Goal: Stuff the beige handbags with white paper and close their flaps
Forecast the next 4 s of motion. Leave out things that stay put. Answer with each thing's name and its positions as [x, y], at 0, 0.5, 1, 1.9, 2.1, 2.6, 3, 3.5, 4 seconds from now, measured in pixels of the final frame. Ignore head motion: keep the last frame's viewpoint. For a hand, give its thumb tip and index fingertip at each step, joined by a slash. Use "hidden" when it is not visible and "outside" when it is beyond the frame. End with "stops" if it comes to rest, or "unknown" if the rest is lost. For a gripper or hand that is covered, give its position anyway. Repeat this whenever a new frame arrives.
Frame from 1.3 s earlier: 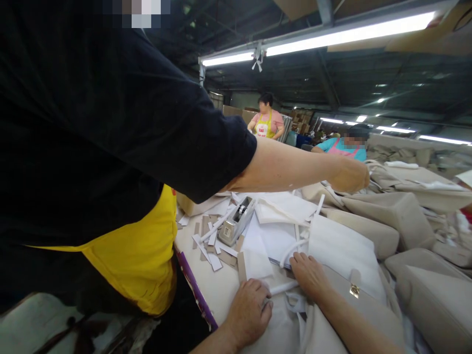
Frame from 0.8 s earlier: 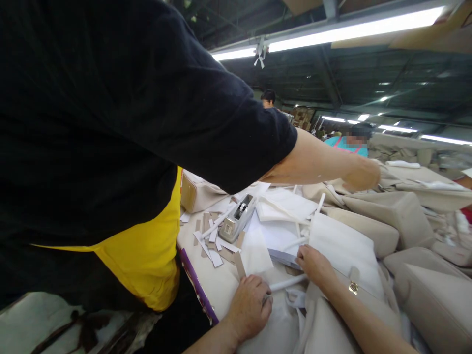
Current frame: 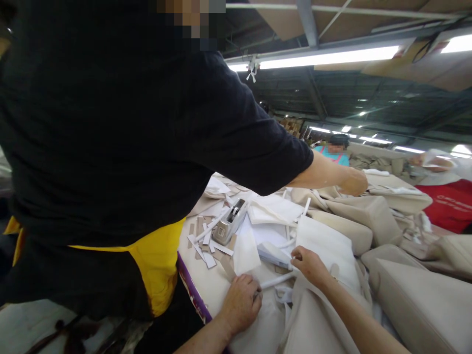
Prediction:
beige handbag with gold clasp: [313, 317] [313, 323] [306, 331] [325, 335] [335, 334] outside stops
white paper sheet: hidden hidden hidden [291, 245] [329, 251] [386, 344] outside outside outside
left hand: [260, 296]/[261, 294] [260, 295]/[261, 294] [279, 281]/[276, 276] [298, 282]/[298, 275] [307, 290]/[312, 278] [365, 317]/[338, 246] [376, 327]/[362, 308] outside/[390, 299] outside/[401, 346]
right hand: [294, 260]/[291, 259] [297, 265]/[298, 268] [299, 271]/[298, 274] [331, 240]/[328, 241] [385, 269]/[383, 272] outside/[457, 348] outside unknown

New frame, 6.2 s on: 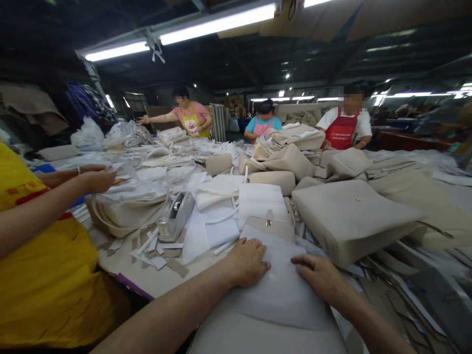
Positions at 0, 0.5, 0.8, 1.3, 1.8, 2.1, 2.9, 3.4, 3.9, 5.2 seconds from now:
white paper sheet: [279, 280] [275, 286] [275, 290] [269, 293] [266, 298] [265, 300] [272, 291] [268, 299] stops
left hand: [271, 265]/[268, 252] [273, 276]/[266, 256] [274, 277]/[266, 258] [274, 281]/[266, 260] [272, 265]/[262, 254] [271, 272]/[262, 255] [278, 286]/[271, 259] [279, 292]/[264, 259] [276, 292]/[261, 255] [274, 275]/[261, 233]
right hand: [300, 268]/[290, 262] [304, 280]/[294, 272] [292, 245]/[290, 238] [279, 260]/[276, 264] [279, 261]/[276, 264] [277, 264]/[274, 264] [274, 247]/[272, 249] [273, 258]/[274, 263] [274, 259]/[274, 263] [274, 250]/[275, 254]

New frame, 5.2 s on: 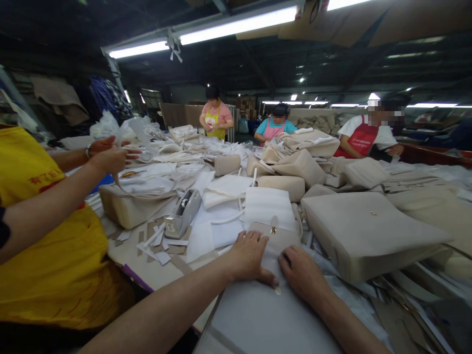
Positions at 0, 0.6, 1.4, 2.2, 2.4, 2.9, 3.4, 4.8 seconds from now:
white paper sheet: [271, 310] [282, 288] [286, 298] [275, 315] [274, 314] [274, 316] [275, 317] [273, 310]
left hand: [281, 283]/[268, 238] [264, 312]/[277, 305] [266, 326]/[277, 297] [277, 297]/[277, 261] [282, 304]/[278, 266] [284, 312]/[271, 269] [278, 269]/[271, 260] [273, 282]/[268, 260]
right hand: [281, 257]/[282, 261] [274, 245]/[269, 246] [272, 257]/[263, 257] [289, 272]/[283, 268] [291, 269]/[284, 269] [287, 260]/[280, 253] [284, 269]/[282, 274] [284, 274]/[280, 270]

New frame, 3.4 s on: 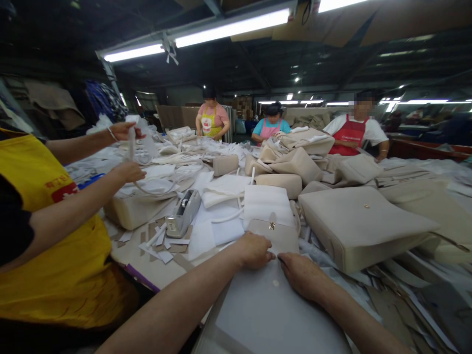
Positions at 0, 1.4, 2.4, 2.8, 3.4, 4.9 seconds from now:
beige handbag with gold clasp: [271, 295] [271, 295] [269, 258] [269, 274] [269, 291] [271, 288]
white paper sheet: [274, 307] [272, 301] [271, 275] [268, 290] [276, 303] [275, 303]
left hand: [276, 262]/[270, 254] [272, 275]/[267, 255] [269, 274]/[265, 256] [271, 277]/[261, 261] [270, 272]/[256, 265] [292, 277]/[283, 251]
right hand: [283, 262]/[280, 268] [283, 267]/[279, 264] [285, 269]/[280, 265] [285, 272]/[282, 268] [283, 260]/[287, 271] [291, 264]/[294, 273]

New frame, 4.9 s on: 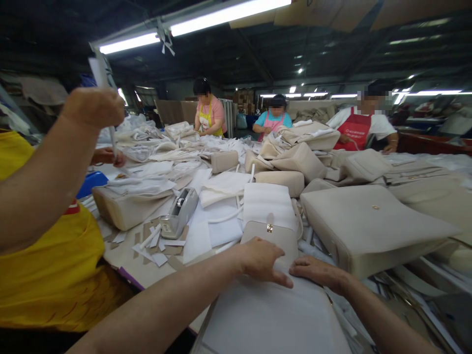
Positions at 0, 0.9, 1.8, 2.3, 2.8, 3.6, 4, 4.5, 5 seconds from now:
beige handbag with gold clasp: [269, 300] [269, 298] [267, 307] [266, 318] stops
white paper sheet: [273, 315] [276, 317] [267, 326] [266, 321] [273, 346] [275, 339] [275, 337] [271, 341] [272, 347]
left hand: [292, 289]/[283, 256] [296, 310]/[277, 268] [295, 312]/[273, 272] [265, 311]/[252, 256] [291, 350]/[275, 273] outside/[273, 278] outside/[272, 280] [274, 312]/[273, 281] [273, 318]/[271, 283]
right hand: [291, 271]/[295, 280] [305, 283]/[297, 278] [270, 261]/[271, 247] [272, 276]/[271, 263] [273, 276]/[270, 264] [281, 272]/[277, 260] [275, 274]/[269, 270] [275, 291]/[272, 285] [276, 299]/[270, 292]

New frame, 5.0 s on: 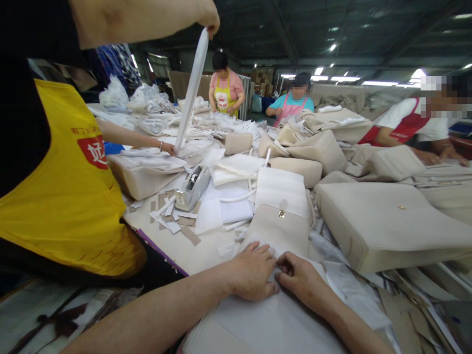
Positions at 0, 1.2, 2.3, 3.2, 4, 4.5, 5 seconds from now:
beige handbag with gold clasp: [274, 295] [274, 295] [280, 282] [268, 321] [266, 327] [268, 329] [268, 335]
white paper sheet: [277, 315] [277, 322] [287, 300] [274, 334] [268, 353] outside outside
left hand: [282, 292]/[280, 262] [281, 293]/[278, 264] [280, 294]/[278, 265] [280, 296]/[287, 259] outside/[257, 336] outside/[257, 340] outside/[255, 344]
right hand: [284, 276]/[278, 270] [284, 278]/[278, 268] [284, 209]/[287, 207] [292, 275]/[288, 278] [287, 287]/[281, 281] [297, 297]/[278, 287] [285, 291]/[276, 287]

